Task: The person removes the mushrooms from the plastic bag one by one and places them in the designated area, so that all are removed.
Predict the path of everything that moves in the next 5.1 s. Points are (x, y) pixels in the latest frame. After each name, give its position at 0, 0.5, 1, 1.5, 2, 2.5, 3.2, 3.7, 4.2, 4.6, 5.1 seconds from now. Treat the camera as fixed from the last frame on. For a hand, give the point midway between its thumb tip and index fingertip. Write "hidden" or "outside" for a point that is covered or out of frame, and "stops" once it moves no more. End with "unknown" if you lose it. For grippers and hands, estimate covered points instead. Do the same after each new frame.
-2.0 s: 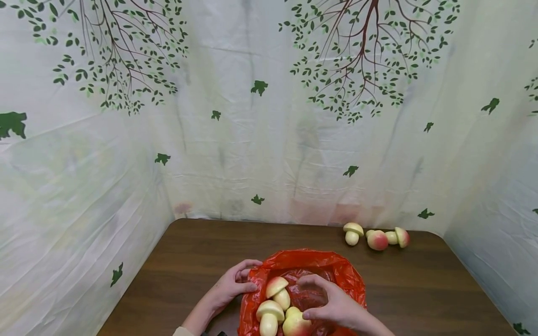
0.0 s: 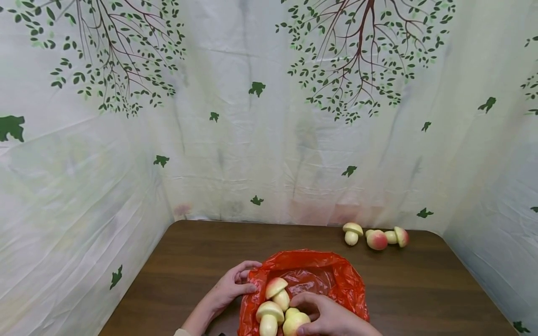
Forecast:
yellow toy mushroom with red-tinted cap: (294, 323) (295, 321) (299, 313) (305, 299) (320, 281) (339, 263) (350, 253) (359, 250) (360, 251) stops
right hand: (285, 316) (285, 315) (288, 303) (296, 290) (311, 274) (332, 256) (344, 245) (354, 243) (354, 244) (351, 246) (350, 247)

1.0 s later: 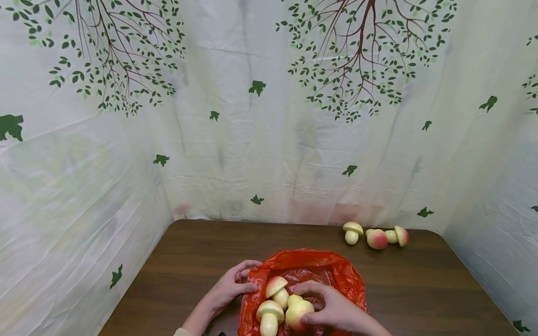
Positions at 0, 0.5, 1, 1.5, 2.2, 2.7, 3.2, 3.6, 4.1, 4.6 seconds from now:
yellow toy mushroom with red-tinted cap: (299, 313) (306, 299) (320, 281) (340, 263) (350, 252) (360, 249) (360, 251) stops
right hand: (288, 302) (296, 289) (311, 273) (332, 256) (344, 245) (354, 243) (354, 243) (352, 245) stops

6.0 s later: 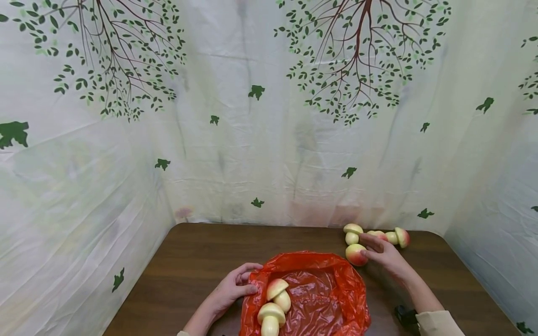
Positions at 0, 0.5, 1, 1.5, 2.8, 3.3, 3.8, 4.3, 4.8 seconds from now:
right hand: (353, 241) (354, 238) (346, 238) (334, 240) (295, 256) (284, 264) (277, 275) (273, 283) (271, 287)

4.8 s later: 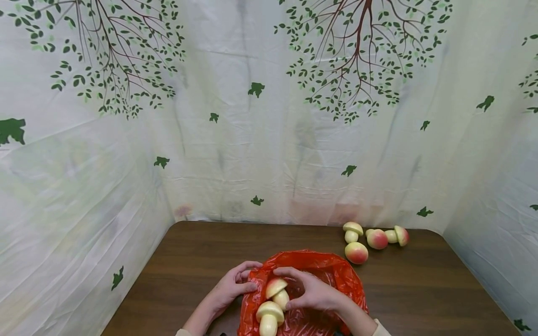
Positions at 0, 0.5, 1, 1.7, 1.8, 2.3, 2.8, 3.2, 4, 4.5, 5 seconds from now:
yellow toy mushroom with red-tinted cap: (277, 292) (277, 294) (278, 295) (279, 296) (279, 296) (279, 298) (280, 295) (283, 288) (298, 271) (312, 259) (328, 250)
right hand: (271, 286) (270, 290) (271, 293) (273, 293) (273, 293) (273, 290) (274, 287) (278, 279) (294, 263) (309, 252) (325, 244)

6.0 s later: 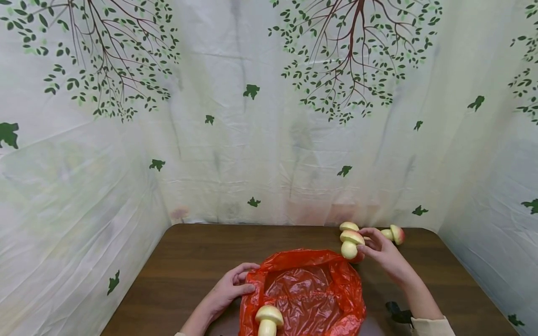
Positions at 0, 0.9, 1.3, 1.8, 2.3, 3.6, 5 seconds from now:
yellow toy mushroom with red-tinted cap: (351, 244) (370, 245) (373, 247) (375, 249) (374, 251) stops
right hand: (349, 239) (368, 240) (371, 243) (372, 246) (372, 246) (371, 240) (333, 233)

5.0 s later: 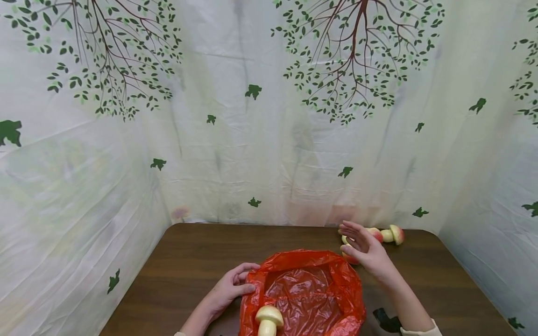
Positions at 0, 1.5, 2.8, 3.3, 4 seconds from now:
right hand: (334, 234) (279, 273) (263, 301) (263, 306) (263, 311)

